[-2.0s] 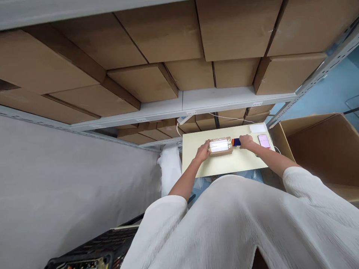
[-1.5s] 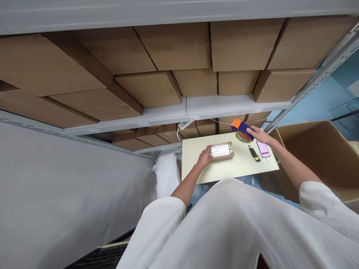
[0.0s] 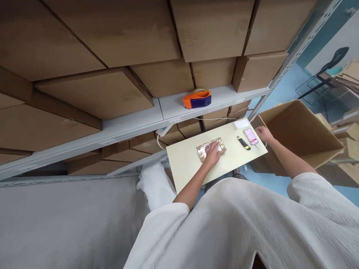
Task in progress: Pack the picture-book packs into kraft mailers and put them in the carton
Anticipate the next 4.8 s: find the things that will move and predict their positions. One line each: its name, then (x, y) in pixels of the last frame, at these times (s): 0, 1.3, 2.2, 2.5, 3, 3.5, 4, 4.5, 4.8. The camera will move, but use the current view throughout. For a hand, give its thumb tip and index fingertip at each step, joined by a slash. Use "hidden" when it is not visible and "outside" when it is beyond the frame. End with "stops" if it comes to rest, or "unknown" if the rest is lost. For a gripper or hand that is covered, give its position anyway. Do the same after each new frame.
white adhesive label: (242, 123) (242, 123) (242, 120) (242, 119) (242, 119) (240, 121) (232, 123) (229, 126) (228, 124)
left hand: (218, 152)/(220, 142) (237, 137)/(238, 132) (242, 123)/(243, 119) (242, 123)/(242, 119) (243, 123)/(242, 119) (237, 124)/(238, 121) (228, 125)/(229, 123) (228, 126)/(227, 122) (226, 127)/(224, 123)
right hand: (257, 131)/(255, 131) (246, 123)/(246, 120) (245, 120)/(244, 117) (244, 120)/(243, 118) (243, 119)/(245, 118) (246, 121)/(244, 122) (248, 124)/(245, 123) (242, 126)/(239, 123) (233, 126)/(234, 125)

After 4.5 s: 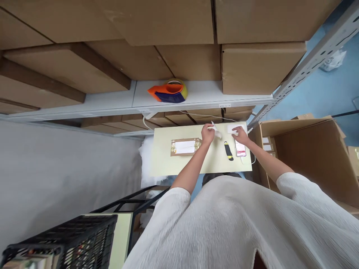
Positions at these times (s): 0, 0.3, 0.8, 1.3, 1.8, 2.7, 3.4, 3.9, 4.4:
small taped kraft box: (185, 147) (185, 147) (185, 147) (185, 147) (185, 147) (185, 147) (185, 147) (186, 150) (196, 151)
white adhesive label: (216, 131) (213, 129) (193, 138) (188, 145) (190, 147) (189, 147) (191, 147) (190, 146) (200, 148)
left hand: (212, 131)/(213, 126) (204, 133)/(205, 127) (178, 140)/(179, 137) (174, 148)/(170, 141) (175, 150)/(173, 145) (178, 153)/(184, 148) (184, 159)/(183, 145) (181, 157)/(177, 145) (190, 159)/(186, 143)
right hand: (231, 135)/(231, 130) (216, 134)/(219, 132) (192, 141)/(203, 140) (188, 148)/(191, 146) (194, 150)/(195, 142) (186, 154)/(187, 146) (189, 160)/(192, 146) (193, 155)/(199, 142) (201, 162)/(206, 142)

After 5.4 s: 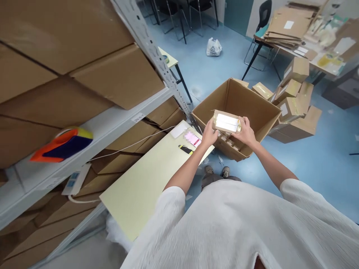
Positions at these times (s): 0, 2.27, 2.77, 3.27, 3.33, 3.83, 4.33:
small taped kraft box: (227, 123) (240, 136) (234, 136) stops
white adhesive label: (227, 123) (241, 136) (234, 136) stops
left hand: (218, 131)/(214, 116) (233, 137)/(233, 135) (227, 138)/(227, 137) (227, 137)/(228, 136) (228, 136)/(228, 135) (227, 129)/(228, 127) (227, 129)/(228, 127)
right hand: (232, 134)/(238, 117) (234, 134)/(240, 139) (228, 138)/(234, 138) unknown

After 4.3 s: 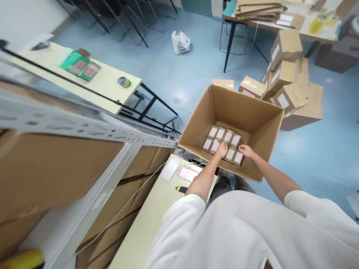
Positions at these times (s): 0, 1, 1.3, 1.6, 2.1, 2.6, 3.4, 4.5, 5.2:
black and yellow utility knife: (182, 189) (182, 189) (186, 191) (185, 192) (79, 223) (35, 248) (49, 236) stops
left hand: (227, 146)/(227, 143) (186, 208)/(183, 198) (177, 224)/(175, 215) (170, 232)/(169, 222) (161, 236)/(159, 226) (150, 250)/(147, 240) outside outside outside
right hand: (237, 149)/(237, 149) (196, 191)/(194, 189) (191, 193)/(190, 188) (190, 193)/(188, 189) (94, 224)/(86, 218) (50, 246)/(47, 240) outside outside outside

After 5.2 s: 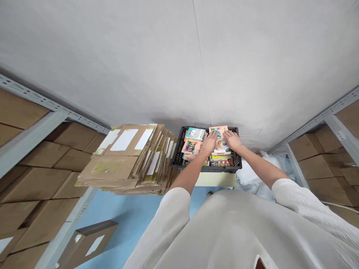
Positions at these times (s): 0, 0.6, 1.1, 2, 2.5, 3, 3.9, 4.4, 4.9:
pink picture-book pack: (219, 134) (219, 137) (237, 140) (322, 244) (321, 247) (316, 241) (314, 240) (312, 240) (311, 240)
left hand: (216, 139)/(219, 133) (214, 141)/(220, 137) (228, 144)/(236, 143) (313, 238)/(319, 244) (314, 239)/(313, 241) (305, 237)/(306, 241) (296, 235)/(302, 238) stops
right hand: (226, 139)/(221, 133) (226, 140)/(223, 138) (243, 149)/(239, 145) (330, 265)/(321, 251) (329, 267)/(320, 256) (317, 260)/(317, 250) (312, 248)/(312, 244) (313, 251)/(313, 249) (312, 246)/(314, 249)

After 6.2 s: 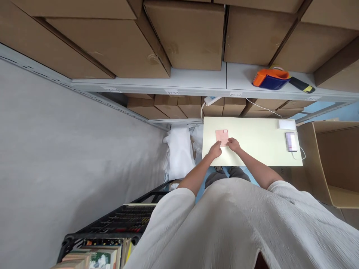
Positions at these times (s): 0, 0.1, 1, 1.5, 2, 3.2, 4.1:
pink picture-book pack: (222, 137) (222, 137) (226, 135) (224, 138) (216, 131) (210, 126) (212, 127)
left hand: (219, 149)/(221, 141) (219, 149)/(222, 141) (222, 136)/(222, 133) (221, 150)/(224, 143) (215, 149)/(216, 139) (213, 145)/(210, 132) (233, 151)/(232, 139)
right hand: (228, 144)/(227, 140) (228, 144)/(227, 140) (226, 141)/(225, 141) (229, 151)/(226, 146) (224, 149)/(218, 141) (217, 146)/(213, 135) (294, 93)/(295, 88)

